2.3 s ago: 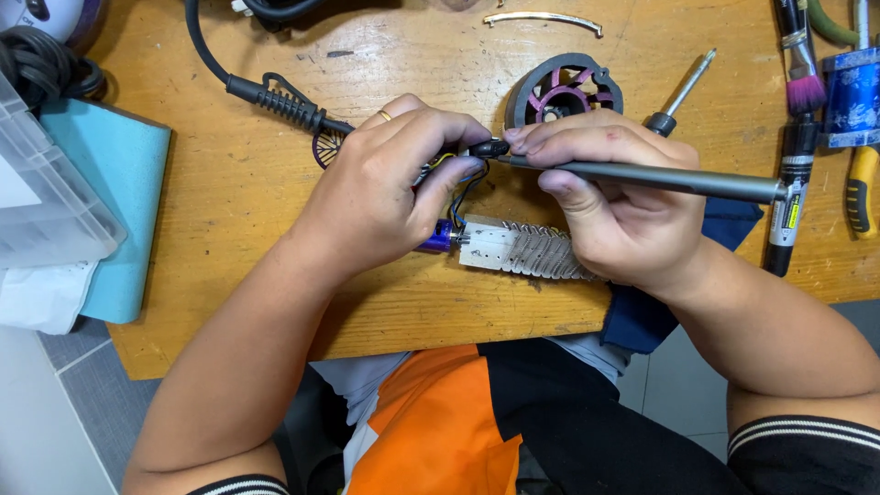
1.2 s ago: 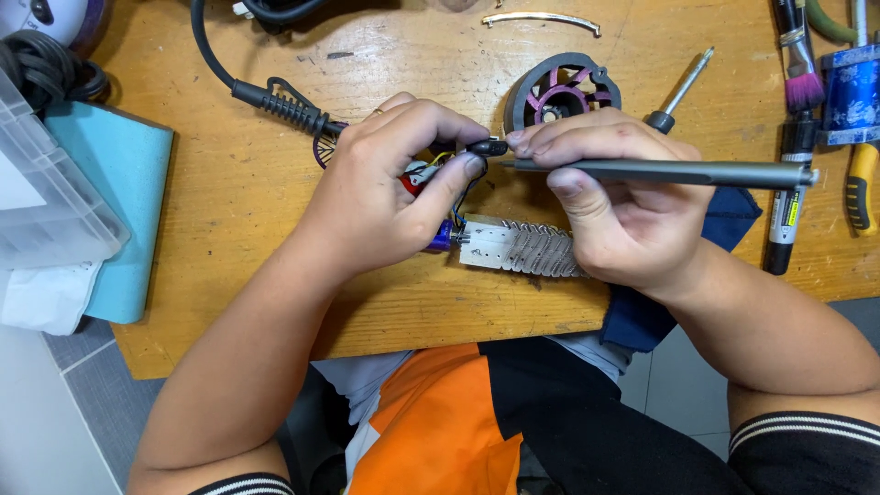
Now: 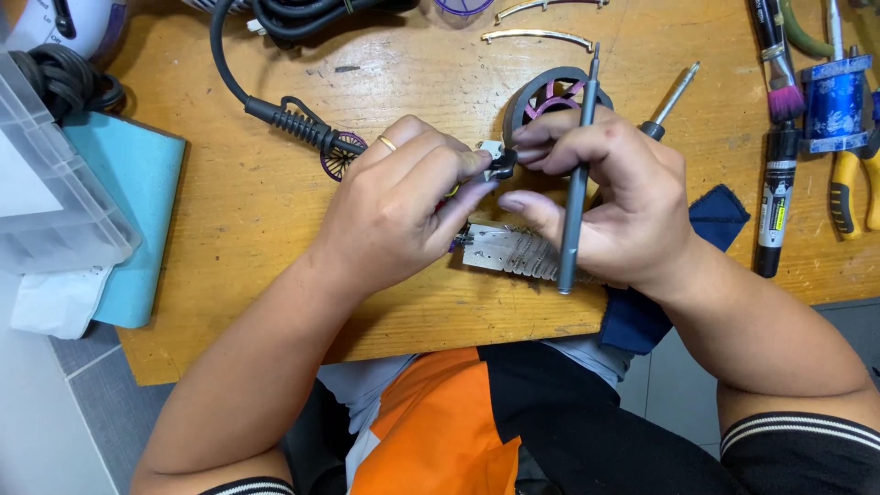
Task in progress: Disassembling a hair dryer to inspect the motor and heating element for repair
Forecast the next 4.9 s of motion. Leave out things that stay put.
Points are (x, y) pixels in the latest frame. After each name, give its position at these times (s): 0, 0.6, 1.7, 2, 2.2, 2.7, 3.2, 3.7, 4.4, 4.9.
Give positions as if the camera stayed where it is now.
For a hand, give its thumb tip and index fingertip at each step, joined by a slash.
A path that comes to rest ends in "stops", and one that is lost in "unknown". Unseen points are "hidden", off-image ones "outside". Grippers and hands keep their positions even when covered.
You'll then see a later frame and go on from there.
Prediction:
gray precision screwdriver: (579, 176) (557, 178) (544, 181) (548, 179) (551, 177) (555, 176) (557, 172) (554, 174) (555, 171) (577, 163)
wired white switch, motor and heating element assembly: (487, 154) (485, 166) (481, 173) (482, 171) (482, 169) (484, 167) (487, 170) (491, 172) (490, 168) (484, 166)
left hand: (493, 178)/(478, 173) (485, 185)/(491, 131) (487, 184)/(496, 139) (486, 183)/(495, 139) (485, 185)/(496, 139) (485, 184)/(498, 139) (489, 188)/(503, 144) (487, 192)/(503, 147) (488, 190)/(497, 144) (481, 188)/(490, 135)
right hand: (501, 205)/(545, 172) (490, 203)/(532, 181) (494, 192)/(526, 187) (493, 192)/(530, 186) (493, 192)/(532, 186) (490, 193)/(534, 186) (488, 203)/(538, 183) (495, 214)/(537, 186) (495, 210)/(533, 187) (512, 187)/(551, 174)

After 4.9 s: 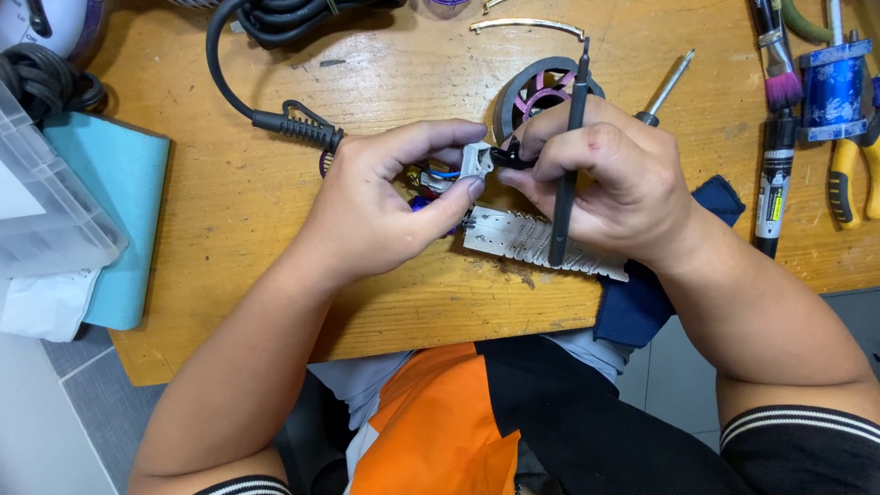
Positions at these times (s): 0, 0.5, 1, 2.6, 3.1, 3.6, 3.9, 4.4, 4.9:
gray precision screwdriver: (569, 158) (575, 164) (639, 96) hidden hidden hidden (651, 41) (666, 20) outside
black switch rocker: (509, 157) (509, 154) (615, 25) (618, 23) (618, 23) (618, 23) (622, 24) (640, 2) outside
wired white switch, motor and heating element assembly: (474, 162) (454, 158) (445, 141) (443, 126) (446, 128) (449, 128) stops
left hand: (473, 185)/(480, 130) (439, 177)/(467, 125) (434, 159)/(453, 114) (440, 143)/(455, 93) (437, 147)/(455, 103) (440, 150)/(454, 105) (441, 152)/(453, 104) (437, 153)/(451, 108) (435, 153)/(447, 111)
right hand: (504, 183)/(543, 169) (519, 177)/(535, 185) (609, 45)/(641, 51) unknown

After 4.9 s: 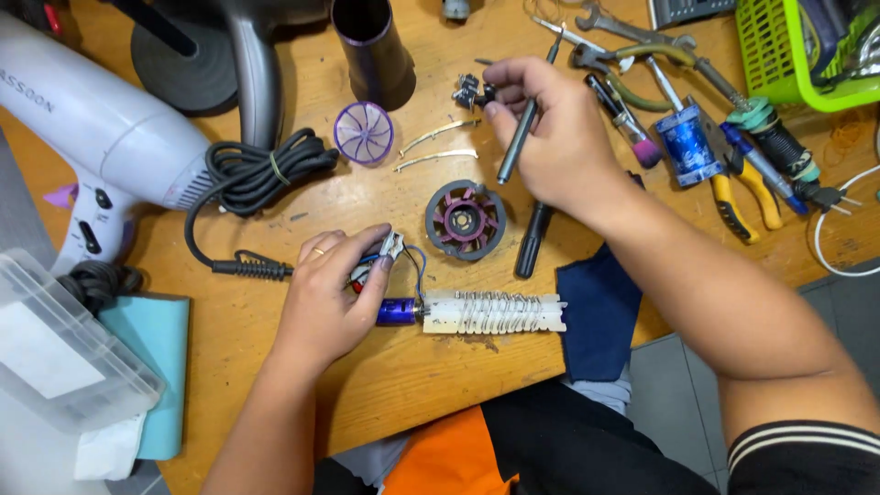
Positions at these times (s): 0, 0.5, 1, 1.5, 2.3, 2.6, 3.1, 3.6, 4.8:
gray precision screwdriver: (528, 113) (538, 94) (523, 107) (522, 104) (531, 105) (565, 122) (502, 232) (549, 172) (516, 183)
black switch rocker: (487, 95) (496, 74) (482, 91) (482, 88) (492, 112) (493, 122) stops
right hand: (495, 108)/(486, 77) (500, 95)/(497, 71) (489, 105)/(482, 88) (491, 101)/(481, 85) (503, 122)/(496, 100) (531, 109)/(528, 66) (454, 229)/(441, 203) (510, 166)/(507, 157) (656, 221)/(656, 200)

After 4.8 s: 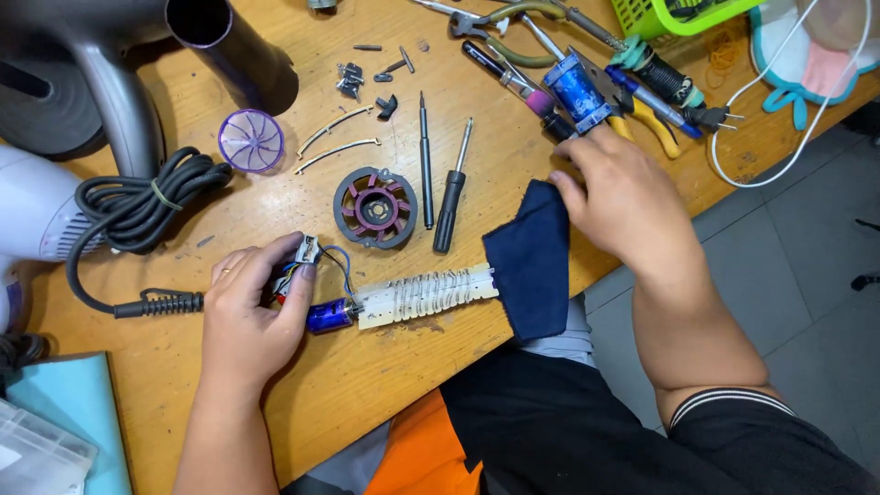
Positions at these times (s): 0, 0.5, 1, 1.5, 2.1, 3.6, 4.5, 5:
black marker pen: (561, 129) (561, 129) (561, 129) (582, 140) (593, 146) (547, 144) stops
left hand: (307, 268)/(300, 238) (299, 267)/(292, 239) (269, 258)/(276, 229) (122, 292)/(43, 273) (196, 265)/(201, 257) (314, 270)/(283, 227) (305, 263)/(287, 255) (311, 266)/(293, 262)
right hand: (562, 171)/(559, 151) (577, 123)/(589, 83) (448, 202)/(438, 177) (474, 160)/(453, 141) (596, 192)/(616, 160) (473, 63)/(488, 68) (333, 267)/(344, 248) (326, 262)/(340, 246)

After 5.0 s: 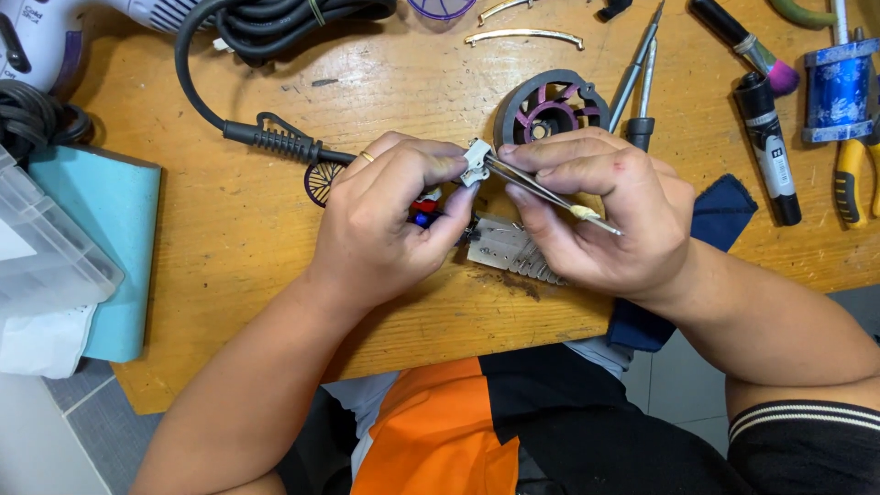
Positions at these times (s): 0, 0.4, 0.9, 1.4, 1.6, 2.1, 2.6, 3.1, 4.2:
wired white switch, motor and heating element assembly: (476, 162) (478, 164) (460, 150) (460, 153) (460, 153) (445, 151) (445, 152) (449, 148) (454, 125)
metal tweezers: (553, 197) (552, 186) outside outside outside outside outside outside (612, 28)
left hand: (469, 184)/(456, 172) (471, 185)/(459, 175) (448, 174)/(438, 160) (448, 176)/(437, 158) (449, 175)/(438, 160) (438, 171)/(419, 149) (438, 172)/(430, 136) (440, 172)/(435, 133) (425, 177)/(419, 113)
right hand: (503, 190)/(542, 179) (503, 184)/(537, 168) (662, 8)/outside unknown

